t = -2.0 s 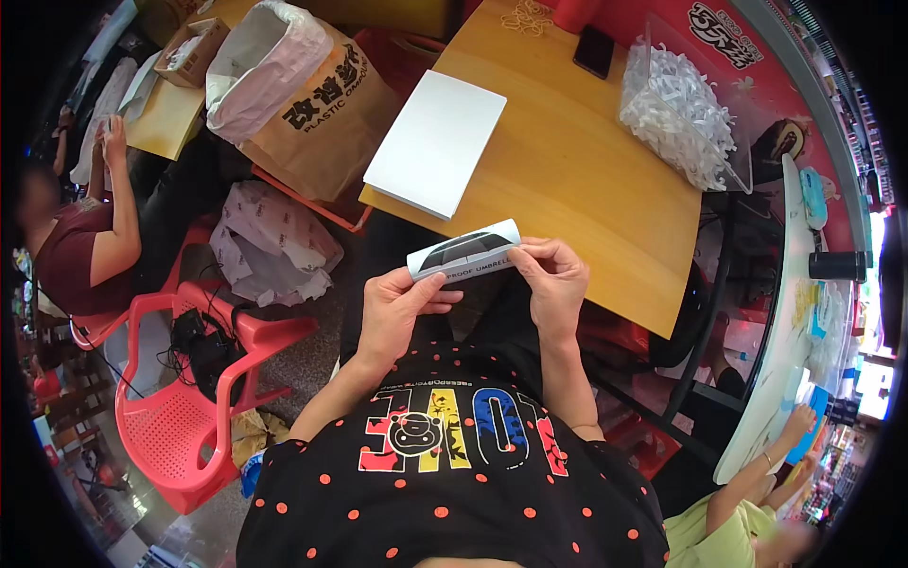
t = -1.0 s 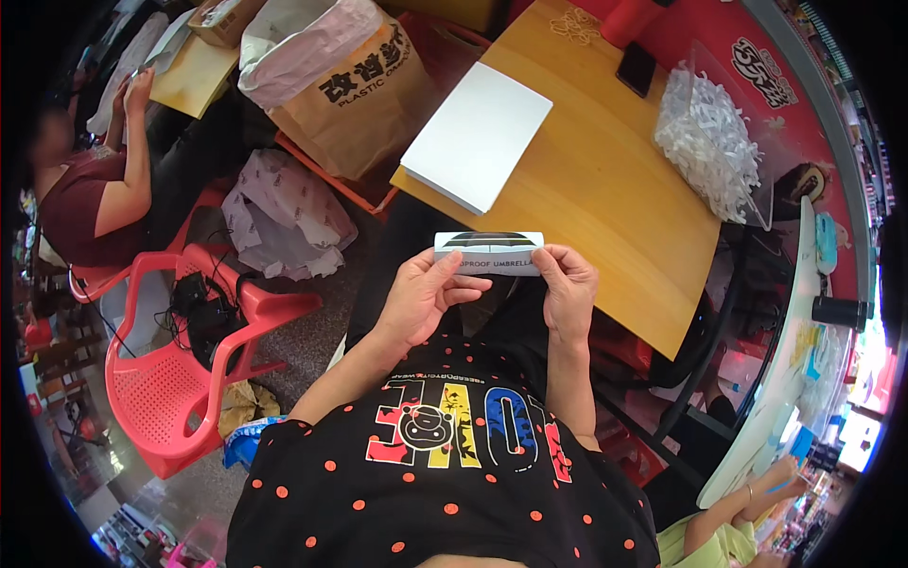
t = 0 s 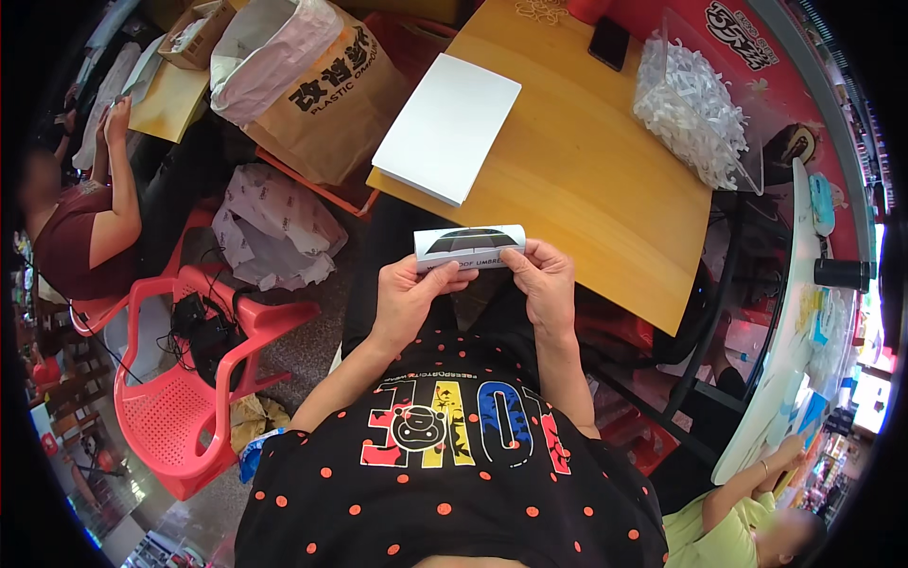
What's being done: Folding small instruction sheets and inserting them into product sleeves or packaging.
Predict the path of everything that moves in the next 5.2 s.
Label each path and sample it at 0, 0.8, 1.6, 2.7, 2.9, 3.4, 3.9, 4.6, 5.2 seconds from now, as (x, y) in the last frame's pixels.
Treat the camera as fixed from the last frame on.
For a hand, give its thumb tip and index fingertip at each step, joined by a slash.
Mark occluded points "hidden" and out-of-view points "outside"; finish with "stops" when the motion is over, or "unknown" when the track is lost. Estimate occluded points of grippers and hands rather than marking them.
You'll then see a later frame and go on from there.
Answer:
umbrella-printed paper sleeve: (470, 247) (454, 242) (471, 235) (470, 255) (470, 259) (479, 260) (485, 257) (487, 254) (468, 224)
white adhesive backing strip: hidden hidden hidden hidden hidden (519, 273) (521, 276) (756, 83) hidden
left hand: (452, 264)/(463, 252) (444, 266)/(450, 247) (457, 263)/(464, 245) (455, 287)/(459, 269) (451, 288)/(457, 271) (457, 290)/(463, 274) (473, 285)/(476, 263) (463, 274)/(472, 260) (438, 227)/(453, 223)
right hand: (509, 251)/(504, 243) (504, 265)/(508, 257) (518, 254)/(523, 251) (526, 260)/(524, 254) (522, 264)/(517, 260) (532, 282)/(532, 284) (523, 298)/(545, 261) (761, 110)/(763, 105) (526, 243)/(537, 239)

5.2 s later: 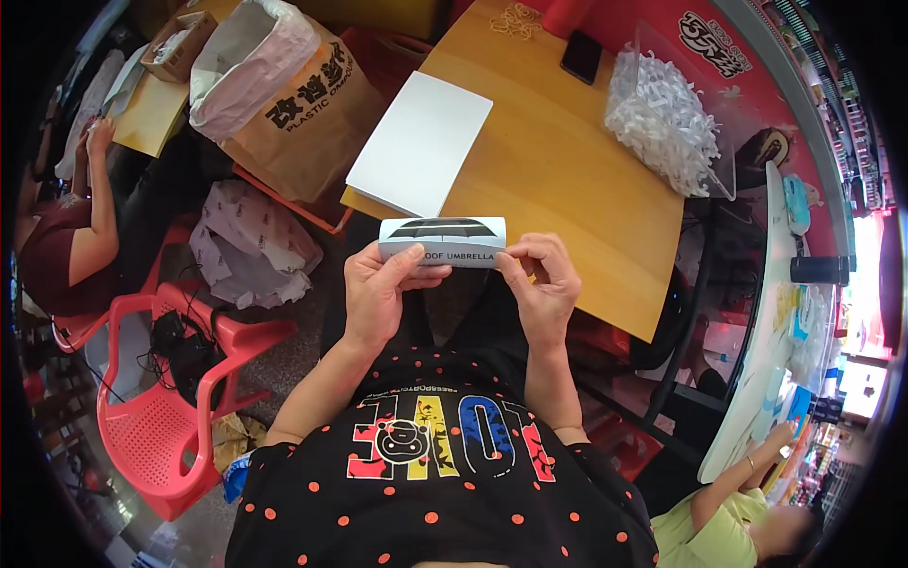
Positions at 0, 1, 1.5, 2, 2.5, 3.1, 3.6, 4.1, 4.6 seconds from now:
umbrella-printed paper sleeve: (443, 241) (454, 253) (461, 281) (453, 307) (418, 319) (193, 57) hidden hidden hidden
umbrella-printed paper sleeve: (421, 142) (421, 142) (421, 142) (421, 142) (421, 142) (421, 142) (421, 142) (418, 146) (386, 310)
left hand: (413, 245)/(428, 240) (434, 263)/(441, 252) (448, 302)/(451, 286) (398, 303)/(413, 299) (366, 324)/(371, 327) (163, 78)/(168, 76) (296, 247)/(296, 231) (324, 334)/(328, 323) (328, 267)/(374, 253)
right hand: (500, 258)/(510, 254) (494, 261)/(483, 252) (470, 293)/(489, 269) (509, 311)/(489, 303) (463, 322)/(463, 328) (476, 328)/(466, 322) (450, 259)/(456, 236) (441, 213)/(436, 205) (455, 363)/(442, 353)

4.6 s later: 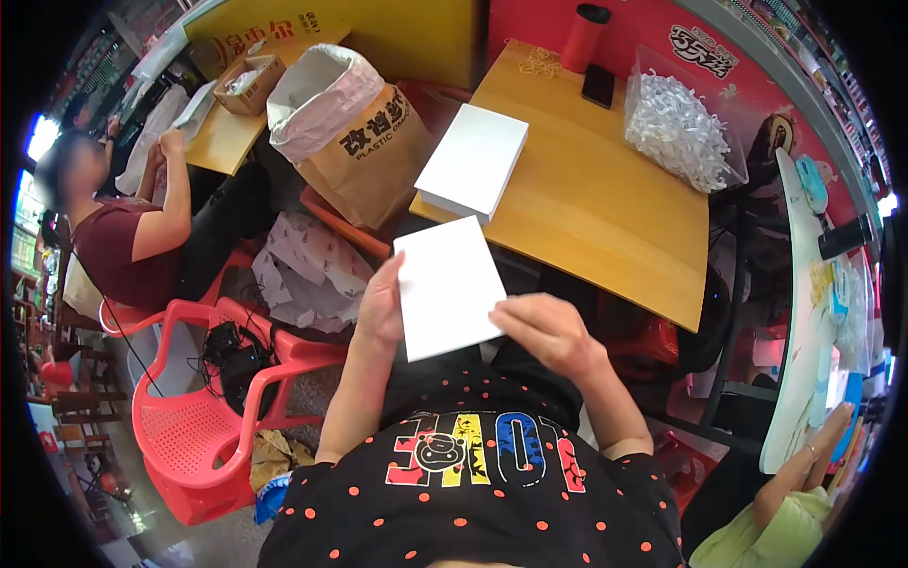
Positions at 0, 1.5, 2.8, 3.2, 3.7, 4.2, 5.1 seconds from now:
umbrella-printed paper sleeve: (450, 287) (504, 253) (497, 252) (496, 254) (496, 255) (495, 255) (494, 262)
left hand: (399, 251)/(439, 244) (470, 271)/(487, 262) (476, 268)/(483, 259) (470, 264)/(482, 259) (468, 259)/(482, 256) (469, 260)/(486, 259) (472, 267)/(485, 265)
right hand: (513, 328)/(501, 311) (548, 257)/(550, 256) (540, 259)/(546, 261) (536, 256)/(537, 248) (537, 256)/(535, 250) (537, 256)/(536, 252) (526, 268)/(524, 265)

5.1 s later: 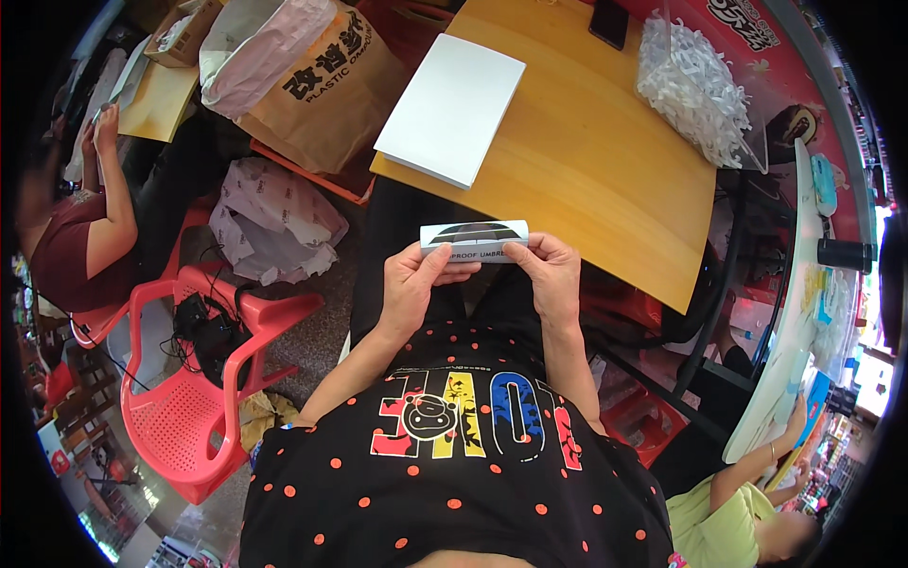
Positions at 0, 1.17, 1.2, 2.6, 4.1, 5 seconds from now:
umbrella-printed paper sleeve: (474, 241) (468, 240) (469, 239) (493, 238) (516, 244) (509, 217)
left hand: (448, 248)/(463, 241) (459, 267)/(457, 250) (460, 267)/(460, 250) (476, 273)/(484, 257) (495, 266)/(504, 246) (484, 229)/(494, 218)
right hand: (511, 247)/(509, 240) (522, 261)/(527, 254) (523, 260)/(528, 253) (558, 241)/(553, 234) (761, 105)/(756, 106) (566, 241)/(574, 237)

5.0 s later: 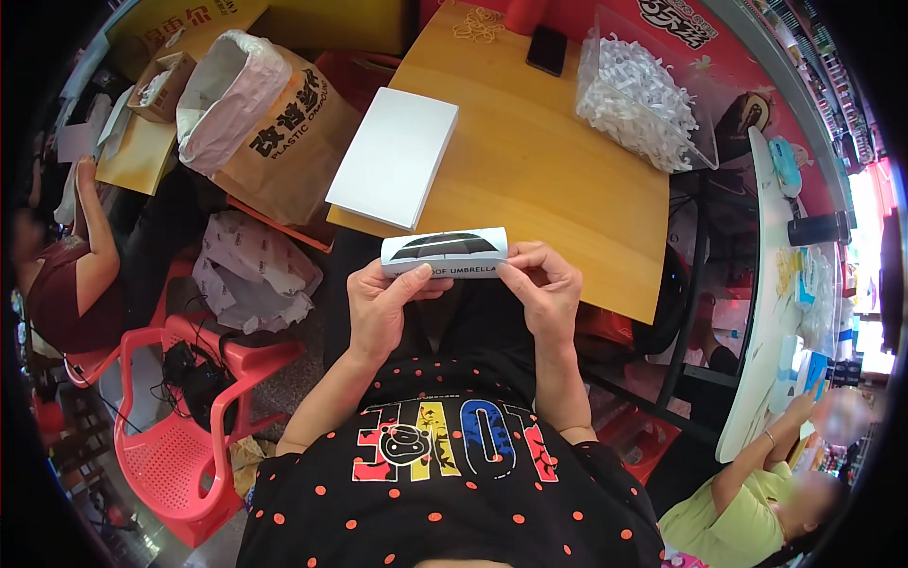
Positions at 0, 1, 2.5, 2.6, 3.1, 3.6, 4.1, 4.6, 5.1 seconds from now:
umbrella-printed paper sleeve: (394, 156) (394, 156) (394, 156) (394, 156) (383, 171) (375, 300) (408, 295) (413, 281) (407, 274)
left hand: (421, 266)/(431, 255) (440, 263)/(436, 256) (216, 135)/(204, 123) (242, 172)/(233, 156) (324, 274)/(332, 267) (344, 275)/(358, 250) (383, 324)/(398, 318) (370, 308)/(381, 292) (376, 303)/(391, 281)
right hand: (501, 268)/(508, 264) (466, 258)/(469, 245) (432, 245)/(437, 217) (418, 232)/(420, 201) (418, 225)/(407, 214) (440, 353)/(432, 344) (460, 281)/(454, 278) (460, 276)/(460, 269) (457, 272)/(464, 272)

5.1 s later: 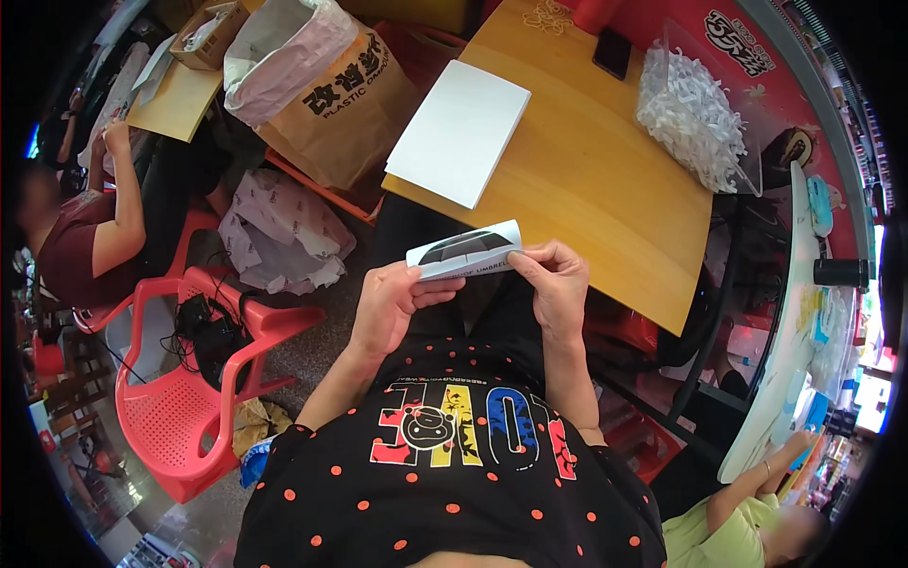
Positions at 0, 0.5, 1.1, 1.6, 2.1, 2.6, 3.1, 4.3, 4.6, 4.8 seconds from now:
left hand: (431, 277)/(448, 256) (434, 265)/(445, 255) (428, 258)/(442, 251) (431, 260)/(444, 253) (430, 258)/(449, 255) (444, 270)/(455, 262) (434, 269)/(447, 262) (462, 270)/(464, 253) stops
right hand: (516, 257)/(522, 257) (511, 254)/(518, 248) (504, 254)/(503, 246) (498, 259)/(494, 255) (499, 258)/(495, 259) (500, 261)/(496, 259) (491, 265)/(491, 258) (515, 269)/(521, 258) stops

